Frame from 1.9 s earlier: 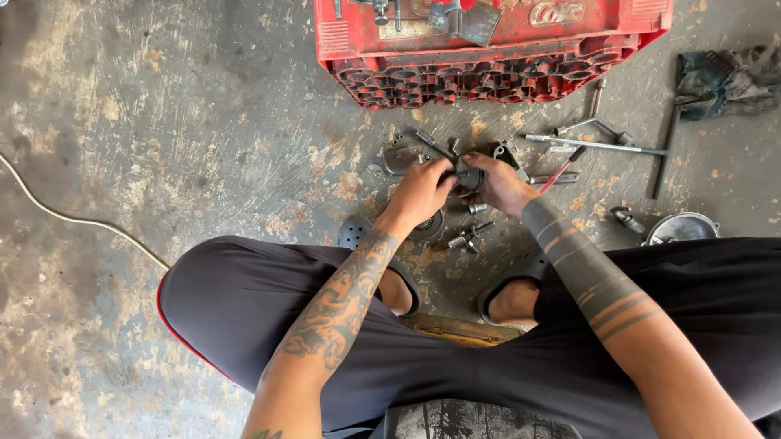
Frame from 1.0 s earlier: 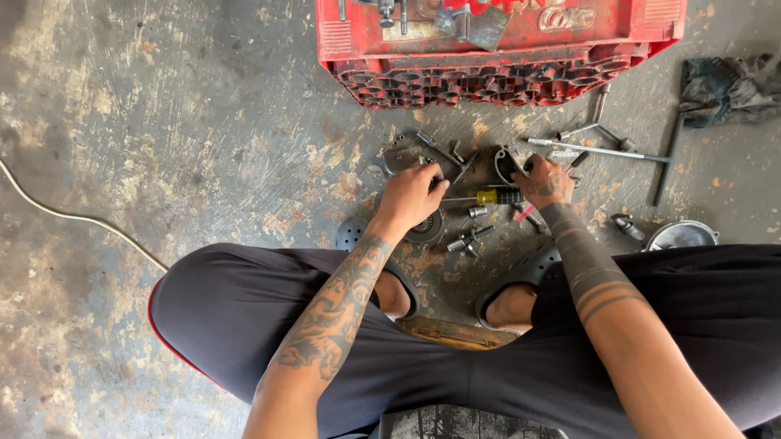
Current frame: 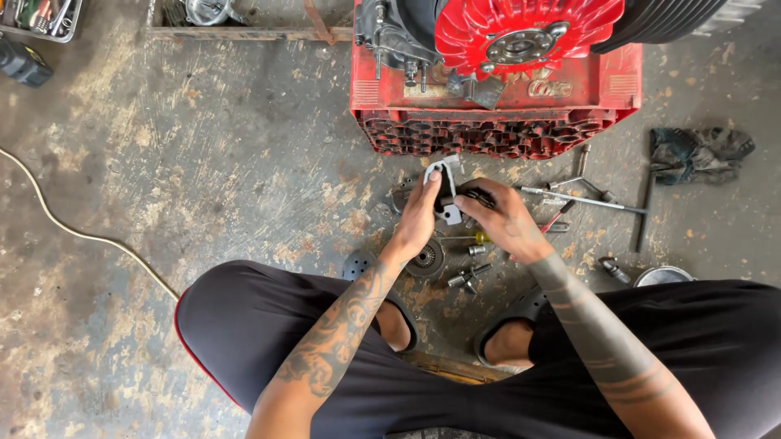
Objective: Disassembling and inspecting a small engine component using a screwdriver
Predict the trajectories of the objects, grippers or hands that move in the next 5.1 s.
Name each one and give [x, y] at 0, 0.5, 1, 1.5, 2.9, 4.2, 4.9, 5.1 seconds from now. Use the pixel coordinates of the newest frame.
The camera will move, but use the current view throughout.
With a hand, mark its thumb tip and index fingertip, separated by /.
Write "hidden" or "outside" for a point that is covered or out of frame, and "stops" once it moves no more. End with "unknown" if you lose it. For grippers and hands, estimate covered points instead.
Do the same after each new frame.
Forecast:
silver cast metal housing: [444, 188] [435, 204] [438, 200] [434, 200] [384, 166] [370, 152] [381, 158] [375, 165]
dark metal cam with shaft: [477, 196] [492, 203] [485, 205] [477, 211] [507, 207] [507, 216] stops
left hand: [445, 160]/[438, 167] [410, 171]/[455, 192] [417, 180]/[447, 178] [410, 185]/[443, 162] [351, 154]/[387, 152] [377, 153]/[385, 157] [379, 151]/[388, 155] [371, 158]/[378, 159]
right hand: [458, 198]/[456, 194] [501, 216]/[485, 170] [473, 209]/[484, 178] [450, 231]/[485, 184] [502, 209]/[499, 198] [453, 218]/[449, 208] [454, 215]/[463, 210] [449, 225]/[460, 215]

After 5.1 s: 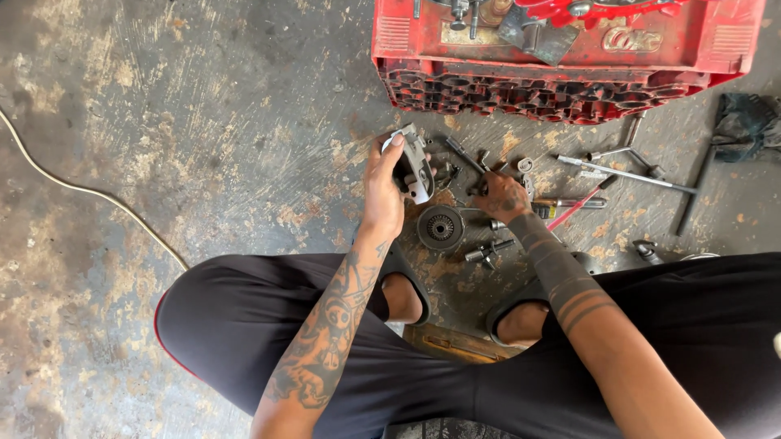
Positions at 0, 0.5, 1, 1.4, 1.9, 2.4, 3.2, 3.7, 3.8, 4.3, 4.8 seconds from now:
silver cast metal housing: [411, 163] [412, 170] [407, 179] [411, 182] [421, 180] [489, 215] [506, 269] [496, 274] [494, 271] [491, 272] [493, 263]
small dark metal pawl: hidden hidden hidden hidden [488, 158] [552, 202] [526, 280] [505, 287] [505, 288] [505, 293] [504, 284]
left hand: [398, 138]/[403, 135] [397, 150]/[403, 144] [395, 154]/[402, 146] [403, 158]/[410, 147] [397, 150]/[419, 143] [449, 186]/[483, 167] [472, 272]/[491, 215] [455, 277]/[484, 219] [454, 275]/[482, 220] [447, 267]/[476, 212] [463, 270]/[477, 209]
right hand: [470, 198]/[483, 186] [470, 197]/[484, 181] [466, 187]/[472, 167] [465, 187]/[470, 169] [484, 151]/[489, 143] [564, 200]/[562, 185] [522, 292]/[547, 288] [517, 305]/[518, 295] [524, 305]/[515, 297] [530, 308]/[513, 306] [518, 303]/[516, 296]

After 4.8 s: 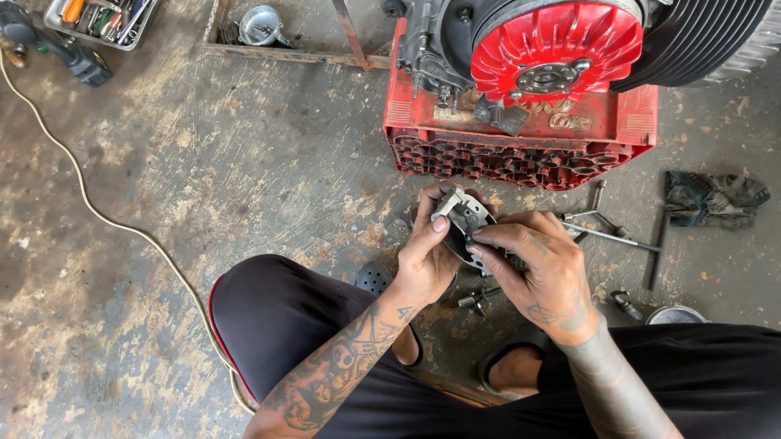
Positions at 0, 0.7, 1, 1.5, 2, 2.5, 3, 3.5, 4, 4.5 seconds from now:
silver cast metal housing: [465, 224] [462, 220] [462, 221] [460, 221] [465, 223] [462, 223] [434, 218] [404, 206] [401, 193] [396, 190]
small dark metal pawl: [469, 226] [463, 224] [463, 225] [463, 226] [465, 226] [436, 213] [412, 203] [385, 195] [382, 184] [375, 182]
left hand: [441, 223]/[454, 187] [462, 237]/[454, 193] [461, 237]/[453, 194] [462, 237]/[454, 194] [464, 236]/[468, 196] [453, 229]/[468, 200] [415, 204]/[430, 184] [384, 194]/[396, 179] [377, 181]/[392, 167] [373, 178]/[387, 164]
right hand: [479, 242]/[476, 233] [466, 244]/[469, 238] [467, 244]/[469, 240] [469, 238]/[469, 233] [470, 241]/[467, 237] [465, 244]/[461, 238] [524, 204]/[528, 203] [505, 233]/[511, 228] [515, 247]/[516, 231] [500, 241]/[512, 234]

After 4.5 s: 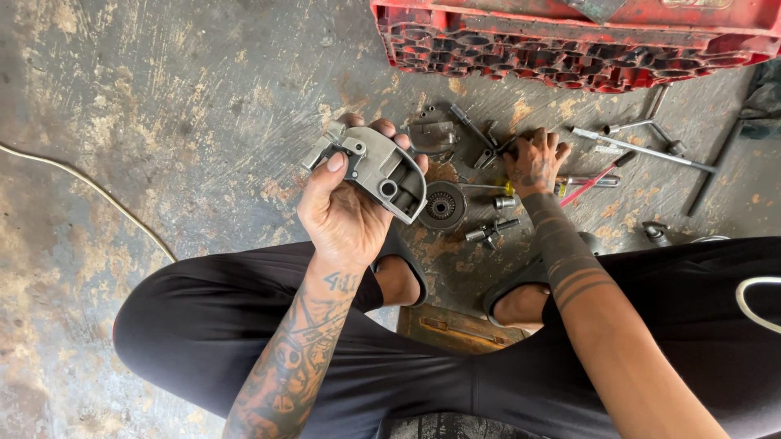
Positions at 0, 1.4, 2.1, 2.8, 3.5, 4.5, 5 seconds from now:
silver cast metal housing: [377, 168] [375, 171] [437, 178] [474, 224] [478, 213] [476, 210] [458, 203]
small dark metal pawl: [343, 159] [337, 162] [406, 158] [456, 199] [465, 187] [476, 193] [427, 187]
small metal screw: hidden hidden [496, 97] [496, 227] [497, 205] [494, 194] [512, 219]
left hand: [338, 157]/[357, 121] [333, 165]/[350, 119] [407, 164]/[421, 124] [458, 214]/[469, 162] [463, 205]/[465, 153] [480, 219]/[482, 151] [433, 211]/[454, 139]
right hand: [503, 157]/[518, 147] [466, 156]/[459, 145] [493, 108]/[500, 90] [507, 233]/[503, 222] [521, 209]/[511, 202] [508, 201]/[524, 199] [529, 242]/[512, 193]

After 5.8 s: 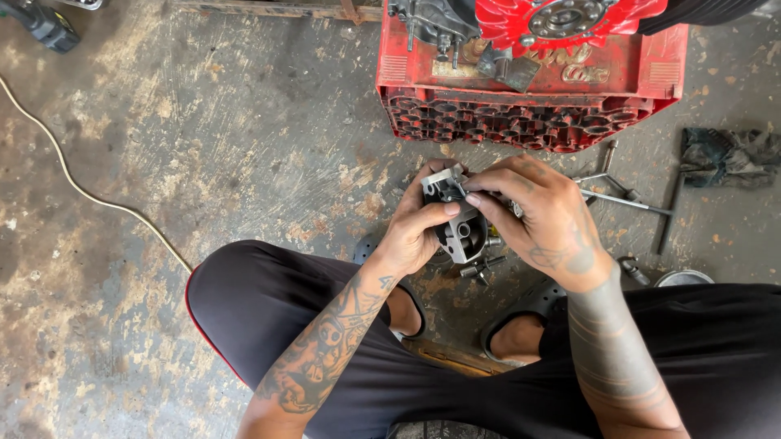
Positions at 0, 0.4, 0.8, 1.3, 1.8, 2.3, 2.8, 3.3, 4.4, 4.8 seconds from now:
silver cast metal housing: [455, 213] [446, 201] [444, 201] [431, 185] [439, 184] [449, 192] [442, 225] [444, 233] [451, 231] [451, 230]
small dark metal pawl: [449, 194] [457, 193] [453, 187] [421, 157] [428, 158] [440, 166] [445, 206] [449, 212] [459, 212] [459, 212]
small metal screw: [465, 190] [467, 188] [459, 184] hidden hidden hidden [456, 202] [462, 208] [472, 212] [472, 210]
large dark-handled screwdriver: [555, 222] [555, 222] [555, 222] [555, 222] [581, 216] [617, 161] hidden hidden [660, 284] [649, 264]
thin red tool with black tip: [544, 229] [544, 229] [544, 229] [568, 223] [560, 237] [567, 257] stops
left hand: [453, 210]/[458, 164] [467, 205]/[456, 170] [463, 200]/[451, 166] [430, 166]/[434, 146] [437, 167]/[441, 144] [450, 175]/[455, 147] [454, 221]/[454, 174] [461, 228]/[458, 182] [469, 227]/[466, 181] [470, 225]/[466, 182]
right hand: [475, 201]/[473, 185] [479, 186]/[479, 191] [511, 188]/[520, 194] [591, 210]/[599, 205] [554, 227]/[555, 216] [591, 176]/[599, 159] [595, 215]/[581, 156] [689, 223]/[774, 180] [691, 232]/[747, 182] [699, 232]/[752, 178]

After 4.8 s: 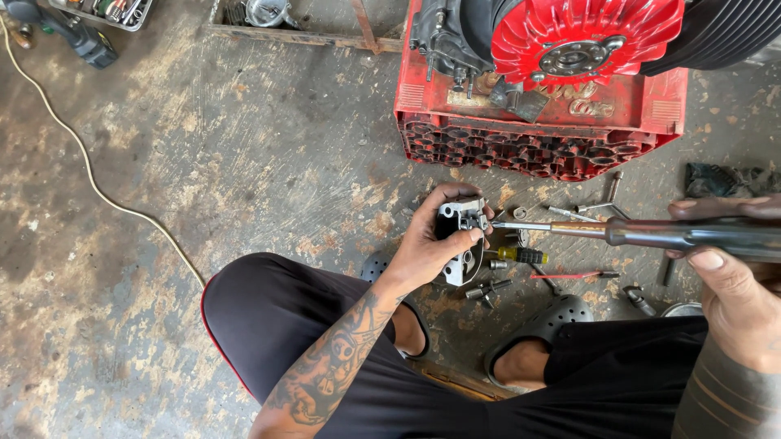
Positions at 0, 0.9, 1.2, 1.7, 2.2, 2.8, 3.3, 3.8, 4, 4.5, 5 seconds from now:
silver cast metal housing: [463, 240] [449, 236] [445, 234] [436, 225] [438, 229] [441, 233] [434, 229] [433, 229] [431, 229] [434, 230] [440, 236]
small dark metal pawl: [471, 223] [460, 224] [455, 220] [446, 209] [448, 214] [451, 221] [444, 215] [442, 217] [439, 216] [444, 220] [449, 227]
small metal screw: [483, 222] [471, 221] [466, 219] [457, 208] [457, 212] [460, 220] [454, 214] [453, 214] [450, 213] [453, 216] [459, 224]
large dark-handled screwdriver: [641, 233] [610, 229] [601, 223] [588, 217] [585, 218] [588, 221] [578, 218] [578, 223] [575, 220] [583, 226] [586, 227]
left hand: [481, 236]/[479, 195] [467, 237]/[467, 193] [462, 233]/[461, 192] [452, 222]/[446, 182] [453, 226]/[448, 185] [458, 234]/[456, 195] [451, 226]/[445, 187] [449, 227]/[443, 187] [448, 227]/[441, 186] [450, 230]/[443, 188] [456, 238]/[450, 195]
right hand: [700, 253]/[748, 203] [668, 215]/[682, 207] [670, 241]/[684, 190] [672, 200]/[646, 201] [676, 234]/[647, 186] [653, 201]/[653, 168] [662, 230]/[640, 170] [655, 210]/[642, 173] [658, 237]/[640, 178] [653, 230]/[660, 178] [652, 227]/[639, 201]

